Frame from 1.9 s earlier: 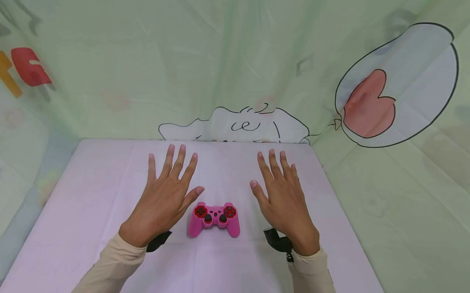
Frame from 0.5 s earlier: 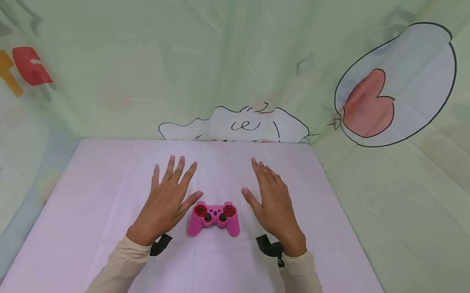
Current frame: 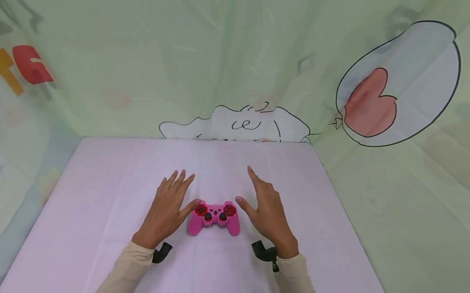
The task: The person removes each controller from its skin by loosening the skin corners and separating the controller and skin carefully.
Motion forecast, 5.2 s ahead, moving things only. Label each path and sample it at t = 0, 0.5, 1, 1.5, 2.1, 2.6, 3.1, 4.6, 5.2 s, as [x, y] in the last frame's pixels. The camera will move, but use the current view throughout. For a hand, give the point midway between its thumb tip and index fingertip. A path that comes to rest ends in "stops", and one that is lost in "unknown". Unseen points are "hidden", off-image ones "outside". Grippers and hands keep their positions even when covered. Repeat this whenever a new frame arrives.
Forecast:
left hand: [208, 188] [208, 197] [207, 204] [208, 209] [211, 212] [211, 210] [208, 207] [207, 205] [209, 203]
right hand: [253, 183] [249, 192] [244, 200] [240, 208] [238, 211] [238, 210] [237, 208] [238, 207] [237, 204]

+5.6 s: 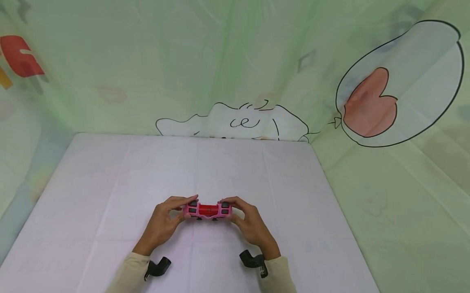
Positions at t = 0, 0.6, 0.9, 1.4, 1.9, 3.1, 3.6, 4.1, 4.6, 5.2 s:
left hand: [205, 205] [207, 212] [210, 218] stops
right hand: [234, 209] [233, 214] [233, 218] [227, 217] [224, 217] [230, 220] [235, 225] [240, 226] [237, 219] [223, 218]

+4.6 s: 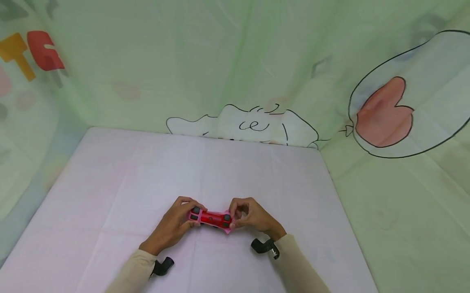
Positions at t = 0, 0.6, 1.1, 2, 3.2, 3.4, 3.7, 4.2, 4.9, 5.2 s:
left hand: [214, 217] [216, 217] [220, 216] [213, 219] [212, 227] [212, 228] [212, 227] [212, 227] [206, 233] [204, 232]
right hand: [241, 221] [228, 220] [228, 222] stops

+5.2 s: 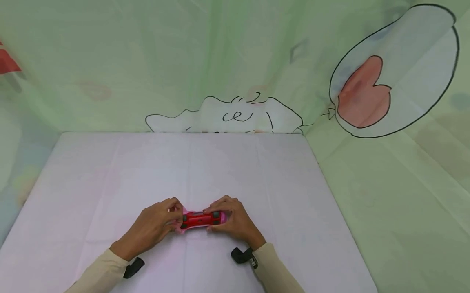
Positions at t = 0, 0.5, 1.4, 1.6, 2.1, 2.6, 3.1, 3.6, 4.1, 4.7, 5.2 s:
left hand: [192, 230] [189, 226] [190, 224] [191, 223] [196, 221] [195, 219] [195, 209] [191, 208] [191, 210] [189, 213] [188, 217]
right hand: [216, 221] [216, 220] [215, 219] [216, 219] [219, 219] [225, 215] [226, 206] [226, 205] [225, 206] [227, 208] [228, 210]

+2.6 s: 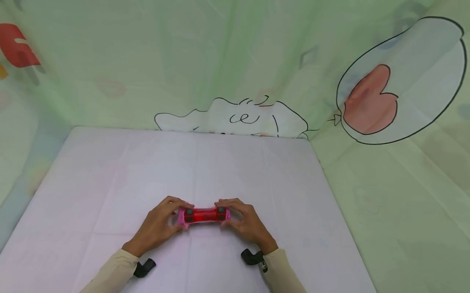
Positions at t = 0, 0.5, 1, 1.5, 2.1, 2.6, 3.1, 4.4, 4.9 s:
left hand: [201, 217] [201, 207] [196, 206] [196, 208] [195, 211] [193, 214] [194, 216] [203, 216] [204, 217]
right hand: [230, 214] [231, 206] [230, 205] [230, 205] [232, 208] [232, 210] [231, 209] [222, 213] [219, 212]

